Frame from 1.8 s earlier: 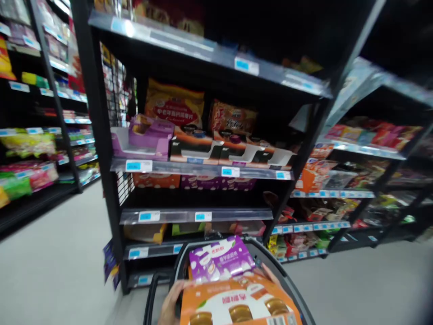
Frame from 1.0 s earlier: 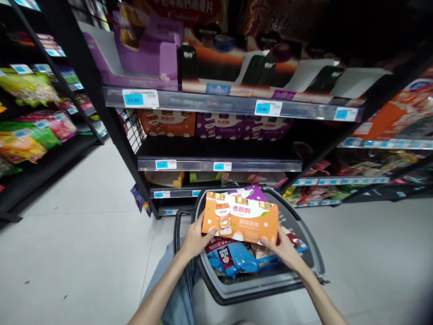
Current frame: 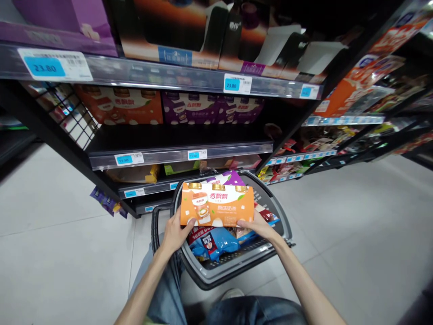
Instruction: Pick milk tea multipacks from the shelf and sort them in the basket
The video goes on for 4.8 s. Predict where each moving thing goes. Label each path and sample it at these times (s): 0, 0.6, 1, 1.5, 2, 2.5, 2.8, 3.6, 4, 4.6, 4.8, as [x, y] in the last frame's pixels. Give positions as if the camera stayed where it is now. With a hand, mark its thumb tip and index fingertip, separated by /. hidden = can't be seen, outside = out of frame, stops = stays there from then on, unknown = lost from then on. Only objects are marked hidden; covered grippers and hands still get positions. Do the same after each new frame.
right hand: [238, 222]/[236, 206] [242, 224]/[239, 207] [241, 230]/[235, 208] [244, 231]/[238, 209] [241, 231]/[235, 207] [245, 229]/[239, 206] [243, 232]/[236, 209] [244, 231]/[238, 209] [242, 230]/[237, 209] [246, 215]/[238, 207] [240, 227]/[236, 213]

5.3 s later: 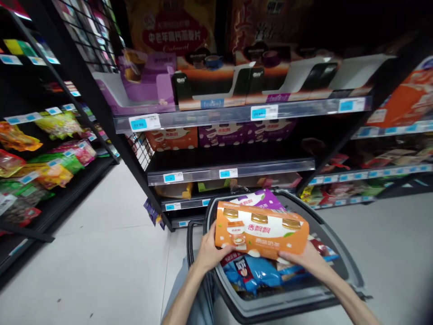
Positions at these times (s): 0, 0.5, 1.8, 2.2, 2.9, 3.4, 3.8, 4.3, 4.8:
orange milk tea multipack: [260, 231] [255, 233] [190, 147] [178, 145] [168, 143] stops
purple milk tea multipack: [256, 201] [256, 201] [256, 201] [256, 201] [256, 201] [256, 201] [256, 201] [261, 213] [258, 214]
left hand: [231, 246]/[220, 221] [232, 251]/[217, 224] [180, 151]/[174, 145] [171, 151]/[158, 138] [172, 144]/[174, 131] [184, 150]/[184, 132] [232, 237]/[235, 226] [228, 237]/[231, 227] [227, 236]/[232, 231]
right hand: [278, 249]/[276, 232] [282, 255]/[281, 229] [280, 238]/[275, 217] [278, 238]/[273, 218] [278, 240]/[275, 219] [278, 241]/[275, 219] [282, 235]/[279, 222] [282, 230]/[290, 212] [279, 220]/[279, 224]

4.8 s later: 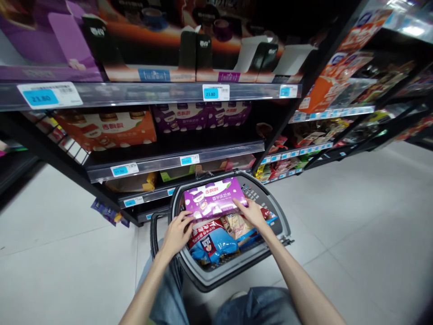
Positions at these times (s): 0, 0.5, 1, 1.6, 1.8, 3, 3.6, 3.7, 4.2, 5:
right hand: [235, 200]/[237, 203] [234, 201]/[234, 201] [235, 200]/[239, 194] [233, 202]/[241, 196] [232, 203]/[239, 197] [235, 202]/[239, 202] [236, 202]/[240, 203] [236, 203]/[239, 203] [236, 202]/[241, 201] [229, 211]/[234, 210]

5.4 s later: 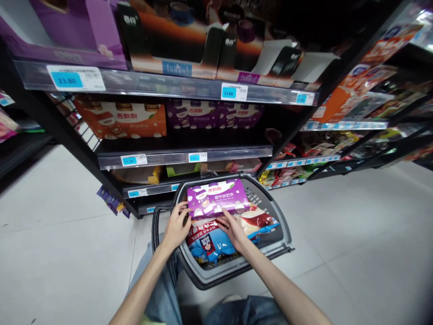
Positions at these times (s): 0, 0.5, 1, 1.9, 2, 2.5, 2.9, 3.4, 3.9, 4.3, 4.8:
purple milk tea multipack: [217, 199] [218, 199] [217, 199] [227, 198] [227, 200] [218, 209] [214, 211] [207, 188] [202, 124] [196, 122] [194, 121]
left hand: [189, 216]/[193, 211] [189, 216]/[193, 211] [189, 215]/[193, 211] [186, 218]/[184, 202] [183, 220]/[181, 201] [185, 225]/[181, 204] [188, 234]/[183, 211] [185, 197]/[178, 180] [194, 118]/[181, 108] [190, 123]/[177, 103] [179, 124]/[193, 112]

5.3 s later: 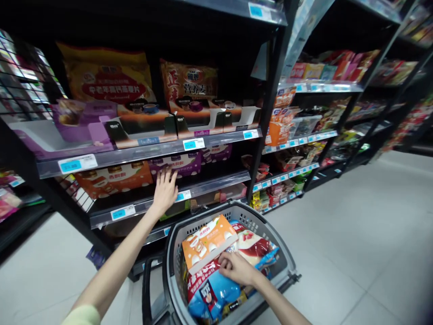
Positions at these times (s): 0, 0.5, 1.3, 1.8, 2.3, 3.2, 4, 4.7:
orange milk tea multipack: [209, 242] [209, 242] [200, 240] [199, 243] [199, 243] [202, 239] [213, 228] [186, 237]
left hand: [176, 185]/[176, 171] [196, 265]/[200, 257] [194, 267]/[197, 262] [195, 264]/[198, 256] [194, 262]/[196, 253] [192, 258]/[195, 252] [189, 250]/[189, 240] [184, 259]/[181, 237]
right hand: [223, 270]/[219, 266] [225, 271]/[224, 267] [233, 256]/[235, 233] [232, 240]/[236, 240] [228, 240]/[234, 238] [223, 235]/[229, 237] [241, 228]/[241, 230] [227, 244]/[229, 234]

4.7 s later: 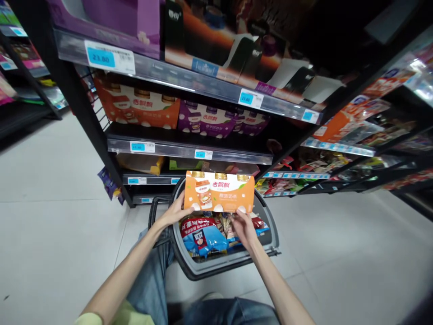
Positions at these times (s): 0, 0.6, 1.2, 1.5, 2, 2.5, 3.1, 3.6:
orange milk tea multipack: [219, 192] [221, 200] stops
right hand: [237, 210]/[238, 203] [226, 222]/[228, 212] [224, 222]/[227, 212] [225, 223]/[227, 212] [225, 224]/[226, 212] stops

